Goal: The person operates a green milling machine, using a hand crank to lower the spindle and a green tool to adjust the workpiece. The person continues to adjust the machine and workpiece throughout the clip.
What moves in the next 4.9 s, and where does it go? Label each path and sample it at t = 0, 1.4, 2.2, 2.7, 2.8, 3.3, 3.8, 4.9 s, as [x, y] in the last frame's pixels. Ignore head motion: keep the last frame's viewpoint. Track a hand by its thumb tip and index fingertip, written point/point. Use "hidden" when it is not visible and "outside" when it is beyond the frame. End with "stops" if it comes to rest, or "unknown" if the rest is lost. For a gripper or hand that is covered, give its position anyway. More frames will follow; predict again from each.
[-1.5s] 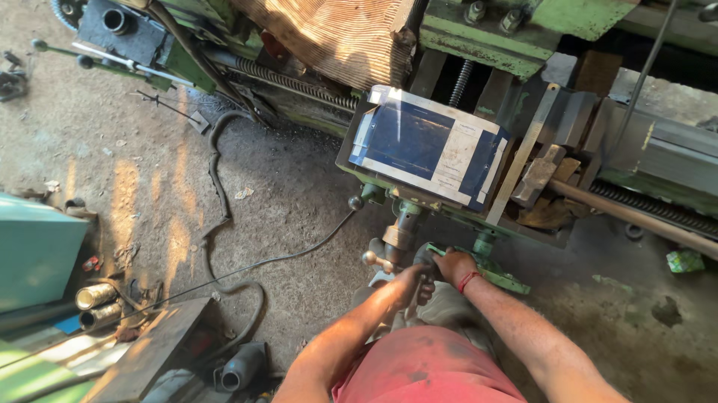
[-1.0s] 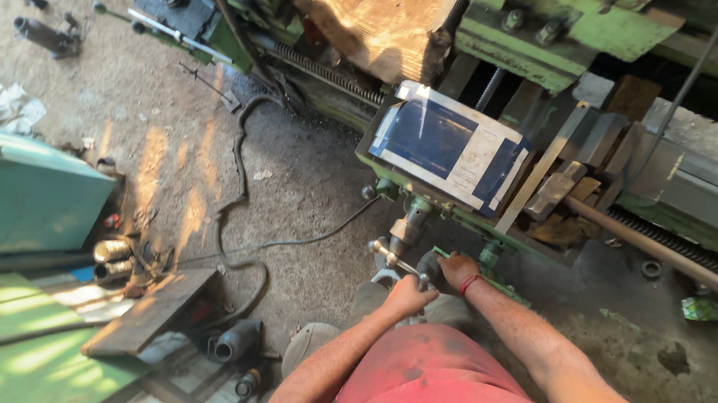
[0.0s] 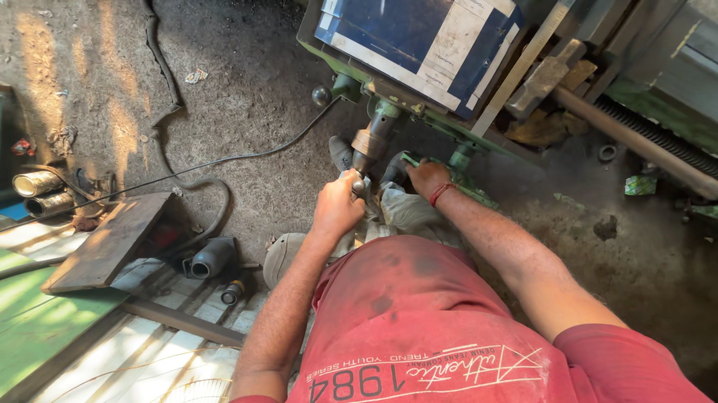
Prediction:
steel ball-ended crank handle: [361, 188] [359, 178] [368, 181] [370, 181] [370, 181] [375, 185] [372, 187] [377, 182]
left hand: [356, 197]/[357, 176] [350, 188]/[356, 185] [340, 166]/[342, 154] [358, 160]/[350, 164] [357, 158]/[349, 163] [368, 181]/[359, 171] [387, 180]/[380, 179] [419, 188]/[421, 206]
right hand: [410, 170]/[411, 169] [427, 180]/[415, 171] [426, 176]/[415, 168] [427, 177]/[422, 173] [428, 175]/[420, 172] [429, 178]/[419, 172] [430, 178]/[414, 167] [421, 179]/[407, 169]

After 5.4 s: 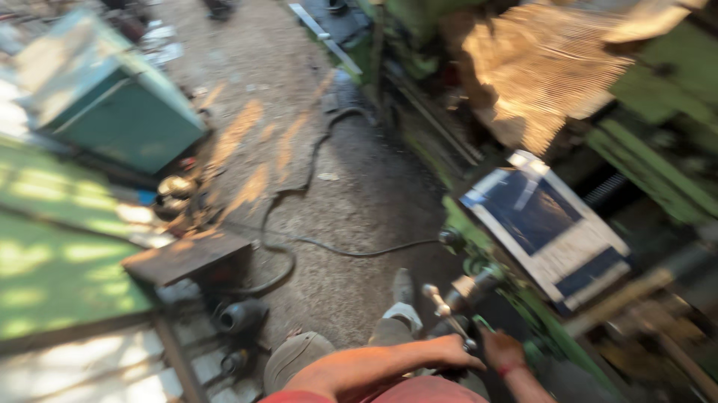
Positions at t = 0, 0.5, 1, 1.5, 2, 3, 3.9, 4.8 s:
steel ball-ended crank handle: [449, 317] [460, 319] [450, 311] [442, 306] [439, 304] [442, 314] [446, 320] [440, 314]
left hand: [483, 369]/[465, 363] [475, 344]/[465, 341] [444, 322]/[452, 294] [435, 312]/[452, 306] [421, 312]/[444, 310] [422, 296]/[422, 298] [437, 299]/[434, 293] [465, 320]/[458, 319]
right hand: [483, 336]/[476, 321] [493, 324]/[491, 326] [480, 323]/[480, 326] [487, 326]/[482, 320] [486, 328]/[478, 316] [492, 336]/[478, 318] [495, 335]/[485, 321] [497, 332]/[485, 317]

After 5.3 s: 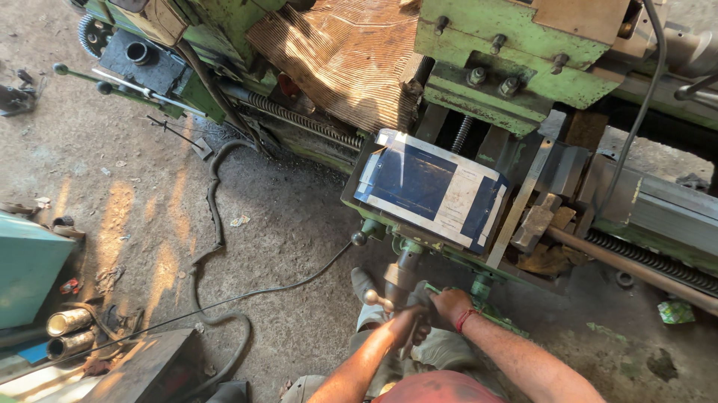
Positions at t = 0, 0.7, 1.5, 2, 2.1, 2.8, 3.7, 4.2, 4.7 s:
left hand: [428, 308]/[427, 321] [436, 335]/[424, 338] [390, 320]/[391, 312] [376, 317]/[392, 306] [375, 317]/[393, 305] [367, 306]/[370, 300] [377, 285]/[370, 284] [389, 300]/[382, 293] [412, 303]/[408, 304]

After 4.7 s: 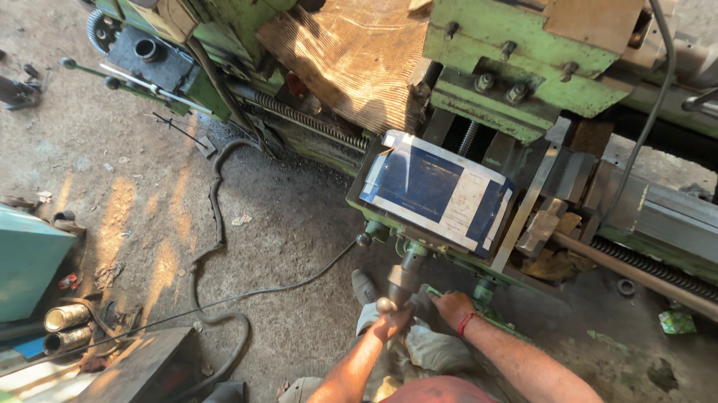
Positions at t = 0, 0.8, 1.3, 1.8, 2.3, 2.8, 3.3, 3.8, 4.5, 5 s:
left hand: [416, 310]/[411, 310] [442, 334]/[431, 332] [436, 336]/[426, 341] [416, 341]/[393, 299] [393, 326]/[399, 307] [381, 324]/[397, 306] [375, 316]/[386, 309] [366, 308]/[370, 304] [368, 299]/[369, 285] [383, 289]/[373, 293]

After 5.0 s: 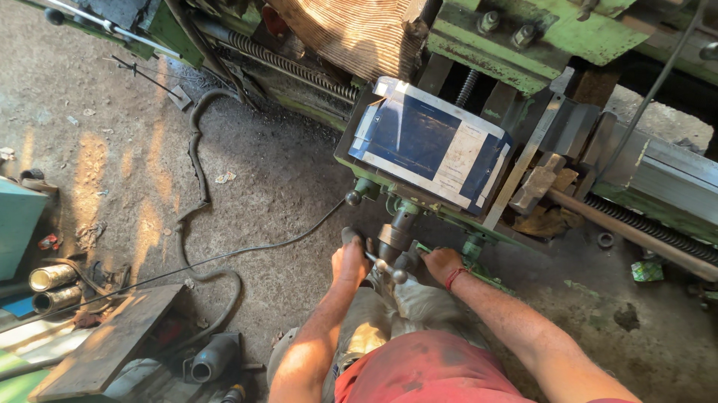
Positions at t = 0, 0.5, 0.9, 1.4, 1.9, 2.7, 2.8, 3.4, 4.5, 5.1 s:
left hand: [369, 245]/[360, 249] [380, 268]/[371, 255] [393, 262]/[387, 257] [402, 266]/[400, 268] [419, 265]/[421, 284] [434, 291]/[422, 296] [433, 294]/[420, 298] [405, 295]/[378, 255] [375, 285]/[387, 268] [369, 281]/[380, 260]

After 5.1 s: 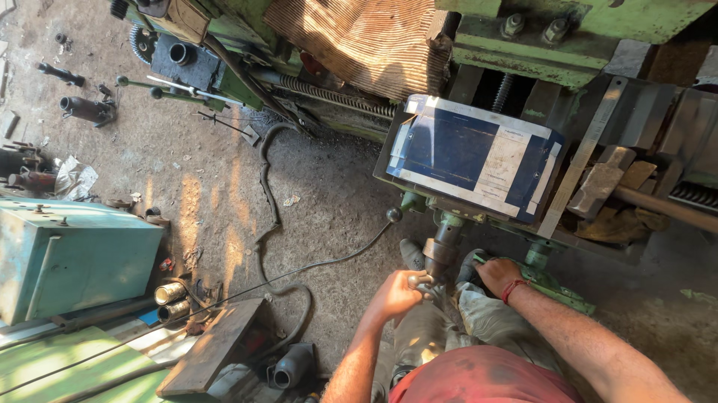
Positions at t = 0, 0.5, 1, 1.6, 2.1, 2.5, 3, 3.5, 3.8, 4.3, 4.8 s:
steel ball-ended crank handle: [422, 281] [419, 275] [424, 278] [428, 279] [431, 280] [432, 285] [431, 287] [426, 282] [429, 280] [435, 280] [438, 282]
left hand: [416, 295]/[428, 273] [408, 290]/[424, 274] [404, 287]/[416, 275] [401, 270]/[408, 269] [412, 269]/[416, 261] [423, 279]/[417, 261] [442, 278]/[437, 266] [455, 278]/[455, 282] [470, 281]/[470, 292] [485, 290]/[478, 303] [487, 310]/[471, 311]

